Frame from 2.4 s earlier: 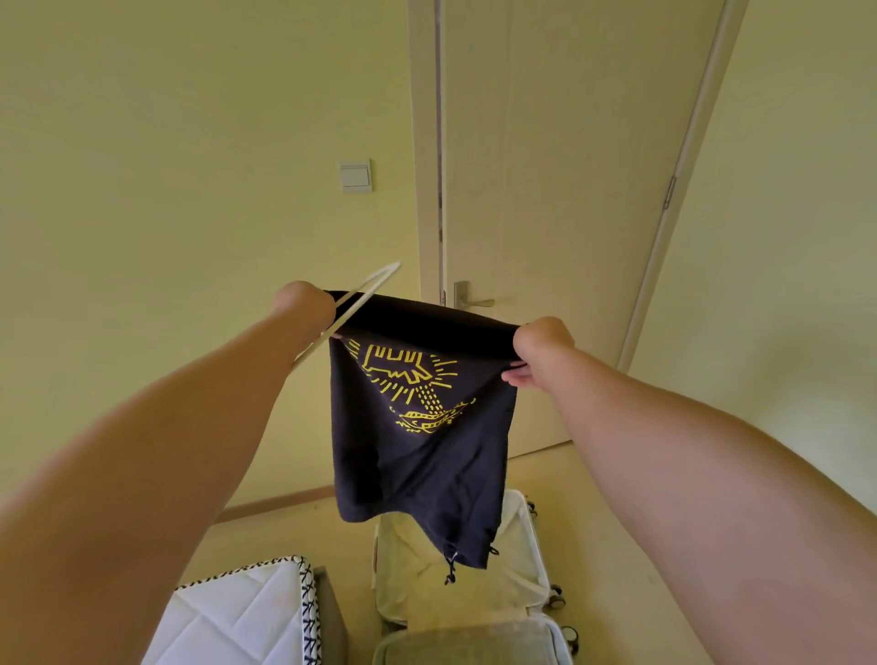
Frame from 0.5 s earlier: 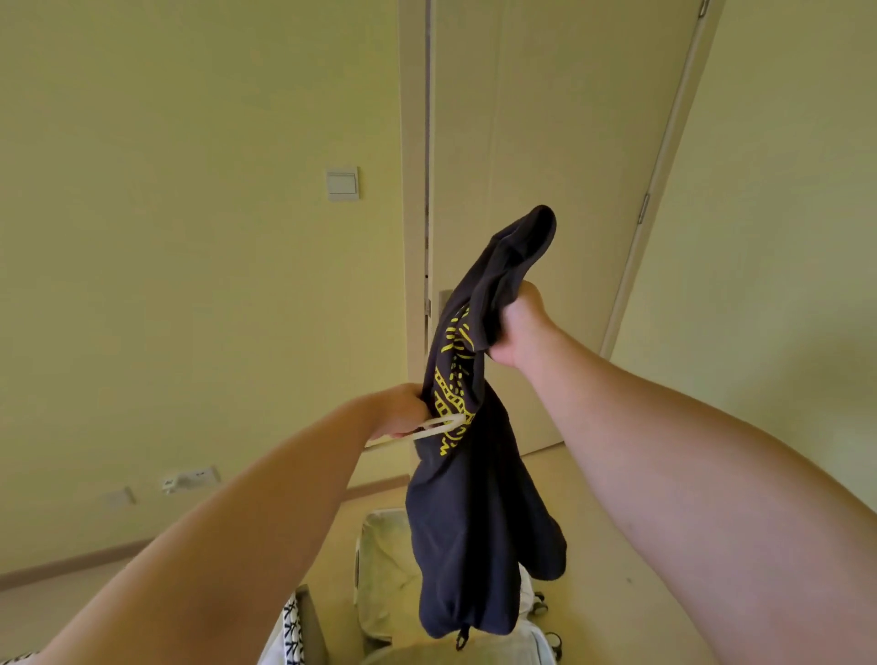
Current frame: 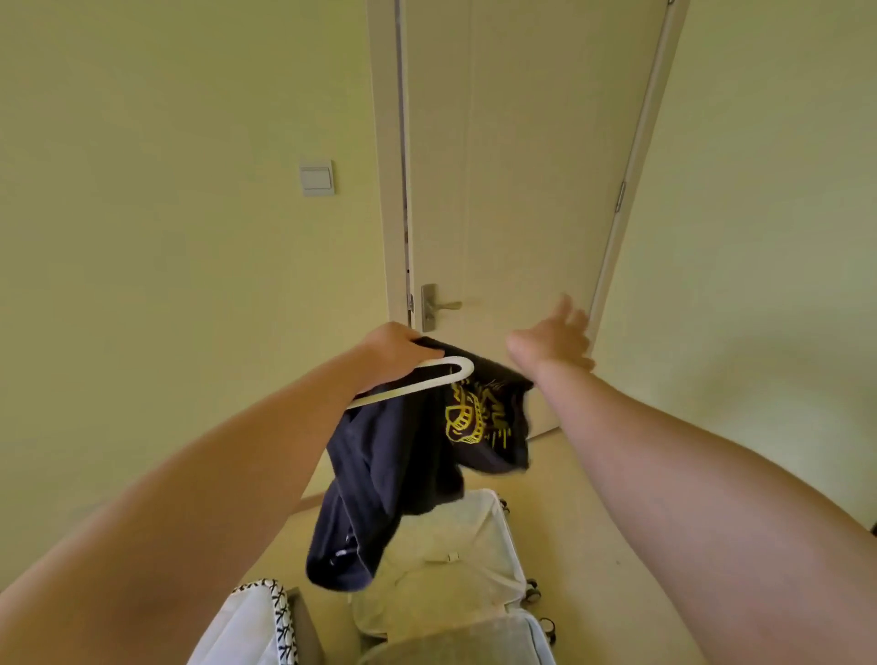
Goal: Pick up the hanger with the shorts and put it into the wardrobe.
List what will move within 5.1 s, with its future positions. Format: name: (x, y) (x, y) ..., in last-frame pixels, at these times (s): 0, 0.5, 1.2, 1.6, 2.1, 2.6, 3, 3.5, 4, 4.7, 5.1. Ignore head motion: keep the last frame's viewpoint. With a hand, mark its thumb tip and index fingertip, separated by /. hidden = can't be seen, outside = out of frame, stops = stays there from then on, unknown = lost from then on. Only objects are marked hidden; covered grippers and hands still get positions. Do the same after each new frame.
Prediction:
white plastic hanger: (377, 395) (359, 398) (328, 470) (342, 429) (359, 388) (251, 376) (296, 360) (380, 286) (391, 238) (399, 258) (390, 288)
dark shorts with yellow print: (404, 446) (413, 499) (431, 440) (455, 457) (422, 504) (450, 531) (496, 529) (461, 516) (500, 506) (483, 499) (452, 486)
left hand: (443, 349)/(436, 359) (408, 370)/(407, 372) (367, 386)/(376, 387) (408, 344)/(401, 359) (429, 339)/(423, 351) (336, 317)/(330, 344) (395, 310)/(380, 335) (422, 384)/(422, 398) (417, 516)/(419, 506) (377, 532)/(361, 508) (321, 426)/(324, 438)
right hand: (518, 347)/(565, 300) (441, 364)/(419, 355) (465, 345)/(458, 330) (505, 383)/(502, 361) (443, 384)/(423, 364) (400, 338)/(407, 370) (413, 347)/(421, 391) (460, 309)/(450, 352) (482, 279)/(466, 323) (488, 279)/(485, 324) (481, 301)/(485, 343)

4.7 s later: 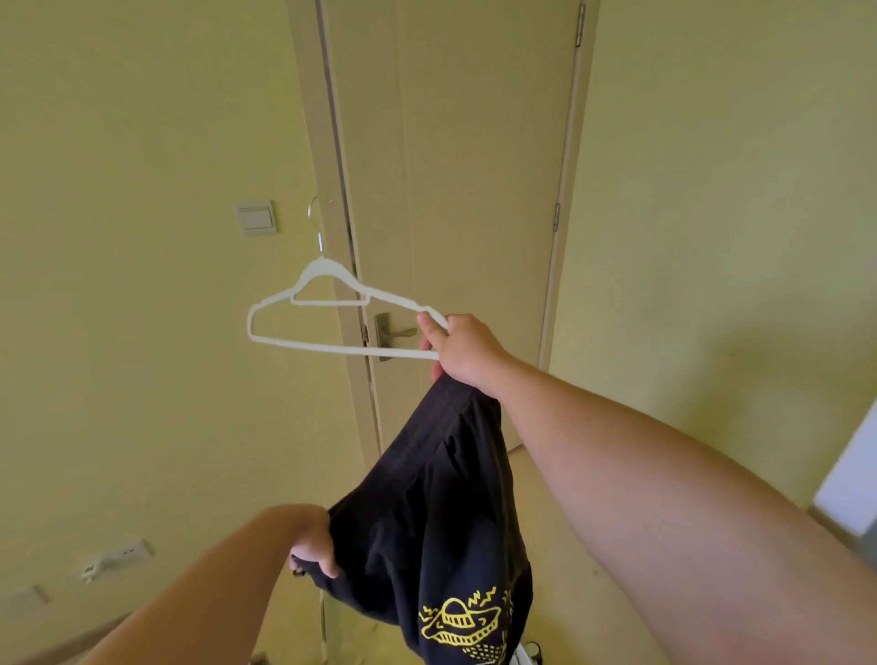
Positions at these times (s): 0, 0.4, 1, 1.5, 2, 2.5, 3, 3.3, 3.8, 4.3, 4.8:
white plastic hanger: (332, 295) (326, 325) (310, 303) (369, 337) (399, 305) (378, 320) (347, 424) (341, 425) (367, 380) (355, 370) (335, 355)
dark shorts with yellow print: (438, 528) (408, 519) (382, 519) (380, 520) (408, 512) (389, 539) (363, 562) (393, 531) (339, 494) (343, 512) (314, 491)
left hand: (334, 578)/(318, 555) (269, 473)/(273, 485) (255, 357)/(266, 401) (291, 333)/(291, 356) (283, 370)/(302, 377) (247, 474)/(245, 481) (216, 429)/(217, 418) (231, 405)/(243, 375) (262, 371)/(292, 375) (297, 380)/(269, 403) (275, 369)/(263, 389)
right hand: (422, 309)/(424, 352) (418, 330)/(427, 371) (413, 329)/(409, 374) (388, 397)/(402, 404) (424, 315)/(421, 325) (397, 330)/(395, 340) (377, 431)/(401, 430) (372, 428)/(387, 429) (388, 376)/(401, 375) (432, 379)/(468, 393) (384, 439)/(434, 417)

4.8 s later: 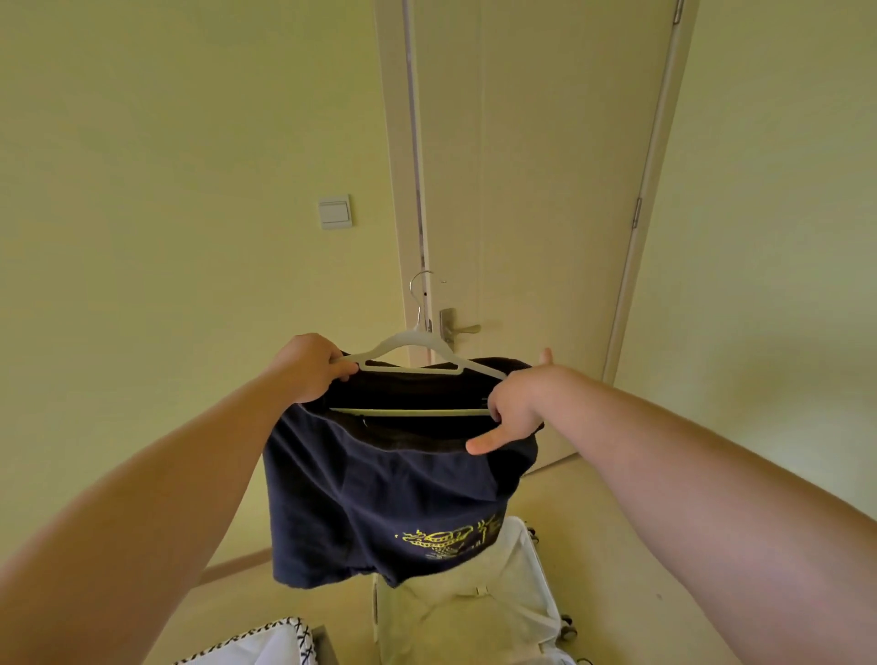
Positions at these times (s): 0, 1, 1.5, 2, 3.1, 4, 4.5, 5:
white plastic hanger: (414, 352) (419, 340) (418, 333) (413, 351) (416, 372) (409, 354) (417, 349) (429, 362)
dark shorts with yellow print: (391, 487) (414, 497) (425, 490) (424, 485) (433, 502) (419, 489) (421, 493) (443, 499)
left hand: (356, 363)/(345, 382) (340, 377)/(358, 388) (351, 377)/(362, 384) (319, 400)/(348, 379) (358, 409)/(358, 413) (379, 369)/(331, 390) (380, 361)/(370, 371) (386, 372)/(364, 394)
right hand: (463, 442)/(509, 422) (515, 355)/(513, 361) (494, 363)/(521, 323) (474, 351)/(518, 364) (478, 379)/(524, 390) (503, 371)/(483, 367) (487, 368)/(489, 369) (515, 386)/(498, 386)

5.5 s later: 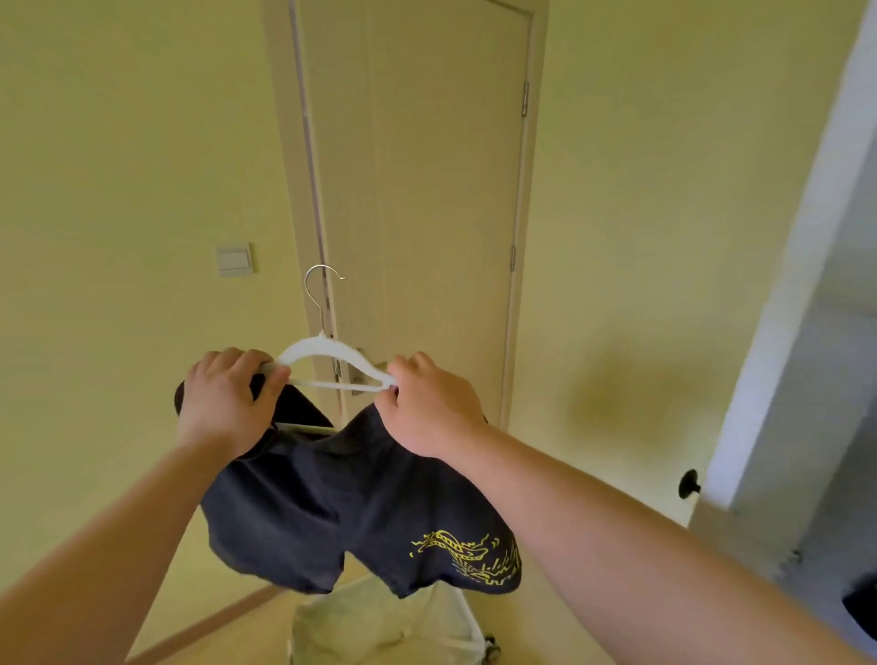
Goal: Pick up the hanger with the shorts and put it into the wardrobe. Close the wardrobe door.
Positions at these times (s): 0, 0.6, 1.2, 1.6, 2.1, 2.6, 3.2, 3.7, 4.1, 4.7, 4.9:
white plastic hanger: (326, 362) (510, 462) outside outside outside outside outside outside stops
dark shorts with yellow print: (349, 500) outside outside outside outside outside outside outside stops
white left wardrobe door: (802, 357) (802, 357) (802, 357) (802, 357) (802, 357) (802, 357) (802, 357) (802, 357) (802, 357) outside outside
left hand: (279, 369)/(267, 371) (334, 378)/(312, 381) outside outside outside outside outside outside outside outside outside
right hand: (387, 381)/(397, 383) (583, 449)/(581, 465) outside outside outside outside outside outside unknown

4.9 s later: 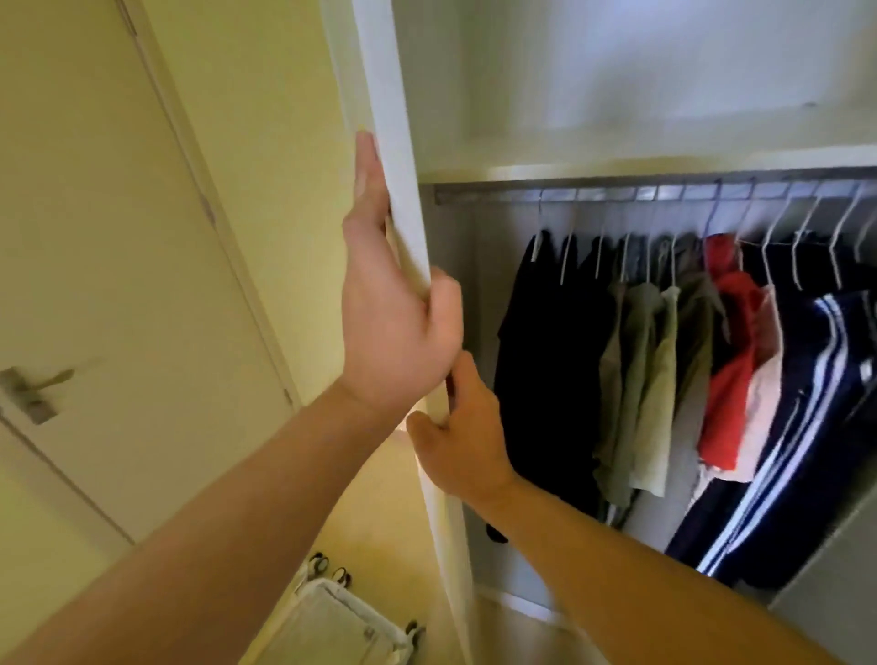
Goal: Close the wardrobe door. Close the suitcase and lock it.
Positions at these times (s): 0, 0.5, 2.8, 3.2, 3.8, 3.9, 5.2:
white left wardrobe door: (404, 233) (509, 213) (492, 211) stops
white right wardrobe door: (839, 596) (839, 596) outside outside (871, 276) (870, 280) (450, 605)
left hand: (425, 276)/(374, 187) (672, 209)/(627, 135) unknown
right hand: (420, 421)/(422, 373) (598, 324)/(609, 345) outside (702, 244)/(709, 237) (704, 248)/(706, 186) (697, 248)/(704, 190) (288, 633)/(292, 652)

